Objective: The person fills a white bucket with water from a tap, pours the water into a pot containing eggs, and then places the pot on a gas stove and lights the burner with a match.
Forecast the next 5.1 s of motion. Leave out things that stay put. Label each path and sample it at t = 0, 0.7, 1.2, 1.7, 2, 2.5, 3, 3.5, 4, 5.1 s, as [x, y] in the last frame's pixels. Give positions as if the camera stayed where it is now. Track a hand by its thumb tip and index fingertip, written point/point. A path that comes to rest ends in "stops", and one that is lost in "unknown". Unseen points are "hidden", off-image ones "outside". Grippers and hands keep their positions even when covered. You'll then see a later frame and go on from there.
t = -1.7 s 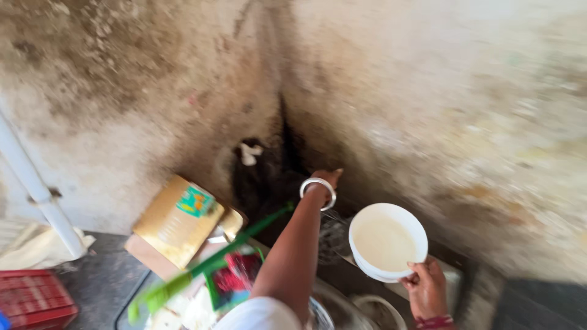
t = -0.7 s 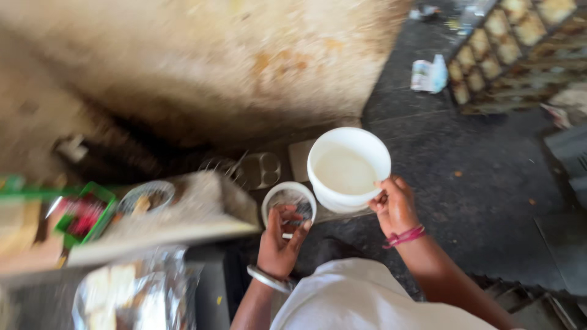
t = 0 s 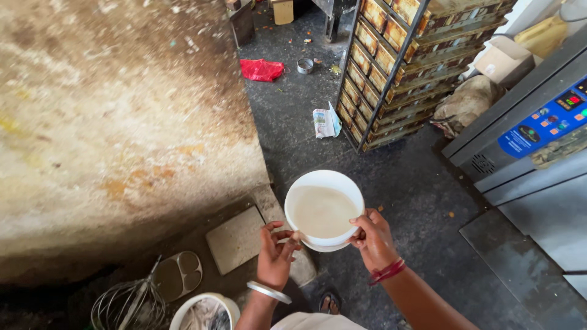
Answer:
white plastic bucket: [324, 210] [337, 71] [312, 2] outside outside outside outside outside outside outside
left hand: [295, 236]/[281, 225] [301, 87]/[291, 84] [287, 12]/[277, 17] outside outside outside outside outside outside outside
right hand: [354, 218]/[355, 216] [359, 80]/[359, 83] [331, 5]/[332, 6] outside outside outside outside outside outside outside

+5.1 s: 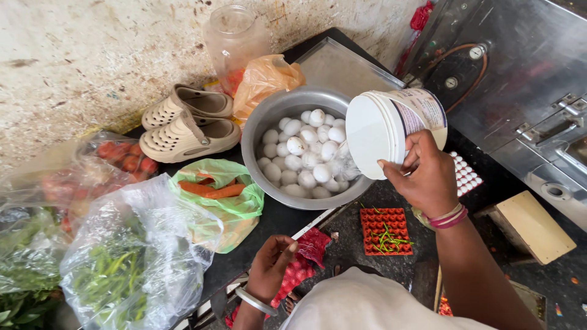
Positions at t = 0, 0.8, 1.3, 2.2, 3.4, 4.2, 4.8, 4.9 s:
white plastic bucket: [394, 131] [399, 89] [428, 106] [425, 102] [425, 102] [425, 102] hidden hidden
aluminium pot of eggs: [306, 148] [306, 148] [306, 148] [306, 148] [311, 153] [337, 205] outside outside
left hand: [294, 248]/[295, 245] [366, 211]/[361, 201] [392, 191]/[385, 185] [324, 203]/[321, 203] [294, 188]/[281, 188] [317, 278]/[304, 275] outside outside
right hand: [381, 163]/[407, 148] [413, 135]/[429, 115] [453, 112]/[448, 117] [381, 120]/[385, 110] [342, 111]/[338, 98] [362, 151]/[353, 141] outside outside

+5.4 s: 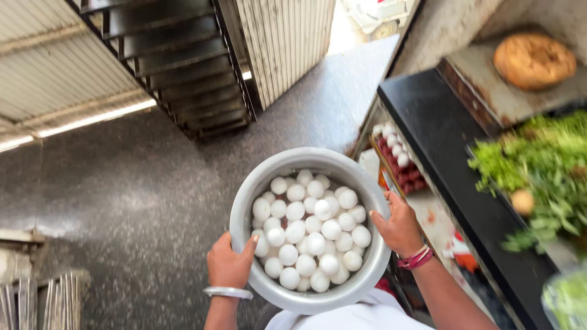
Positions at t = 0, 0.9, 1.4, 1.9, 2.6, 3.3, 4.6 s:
aluminium pot of eggs: [312, 230] outside outside outside outside outside outside
left hand: [257, 235]/[244, 241] outside outside outside outside outside outside
right hand: [372, 210]/[376, 195] outside outside outside outside outside outside

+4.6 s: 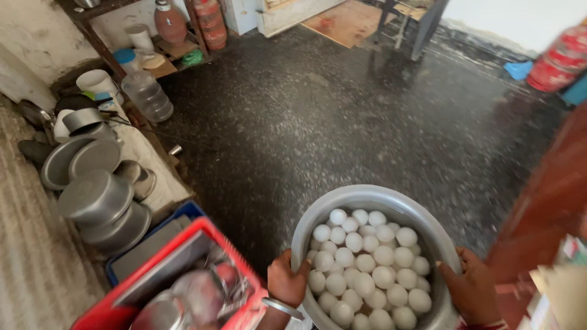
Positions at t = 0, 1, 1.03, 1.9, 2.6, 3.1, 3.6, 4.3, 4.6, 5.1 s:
aluminium pot of eggs: [376, 266] [294, 44] [290, 42] outside outside outside outside stops
left hand: [308, 261]/[300, 258] [257, 37]/[260, 52] [250, 35]/[257, 50] outside outside outside outside outside outside outside
right hand: [441, 264]/[447, 253] [316, 26]/[316, 25] [312, 24]/[312, 23] outside outside outside outside outside outside outside

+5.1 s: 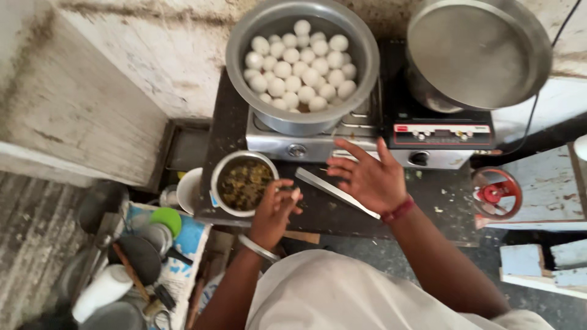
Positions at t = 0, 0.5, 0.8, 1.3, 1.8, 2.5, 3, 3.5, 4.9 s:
small blue matchbox: [214, 199] [214, 199] [214, 199] [214, 199] [197, 196] [318, 210] [339, 209] [315, 210] [321, 193]
left hand: [293, 196]/[290, 186] [296, 295]/[299, 285] [295, 294]/[300, 289] [213, 223]/[203, 218] [208, 200]/[190, 187] [316, 224]/[314, 197] [341, 220]/[337, 200] [323, 215]/[320, 198] [324, 206]/[321, 186]
right hand: [382, 141]/[338, 145] [365, 262]/[358, 254] [378, 272]/[374, 265] [337, 260]/[332, 250] [330, 244]/[328, 234] [332, 215]/[318, 206] [351, 210]/[341, 197] [326, 216]/[317, 205] [354, 183]/[352, 173]

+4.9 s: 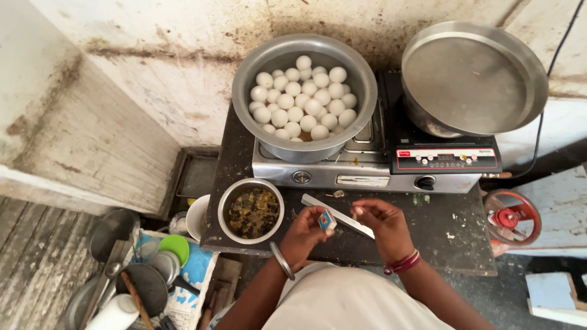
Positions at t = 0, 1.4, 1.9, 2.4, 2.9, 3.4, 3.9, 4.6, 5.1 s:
small blue matchbox: [327, 221] [328, 205] [326, 206] [324, 209] [320, 230] stops
wooden matchstick: [353, 216] [345, 200] [339, 199] [347, 186] [334, 175] [329, 163] [329, 162] [333, 161] [334, 160]
left hand: [330, 234]/[326, 214] [324, 216]/[312, 200] [323, 219]/[304, 199] [322, 220]/[301, 199] [323, 230]/[321, 210] [305, 180]/[300, 183] [304, 181]/[300, 185] [307, 183]/[297, 181] [307, 186]/[298, 186]
right hand: [359, 211]/[356, 201] [359, 196]/[358, 192] [349, 200]/[347, 195] [357, 186]/[357, 184] [344, 177]/[342, 172] [337, 166]/[336, 162] [335, 166]/[336, 162] [336, 164]/[338, 161] [337, 161]/[339, 157]

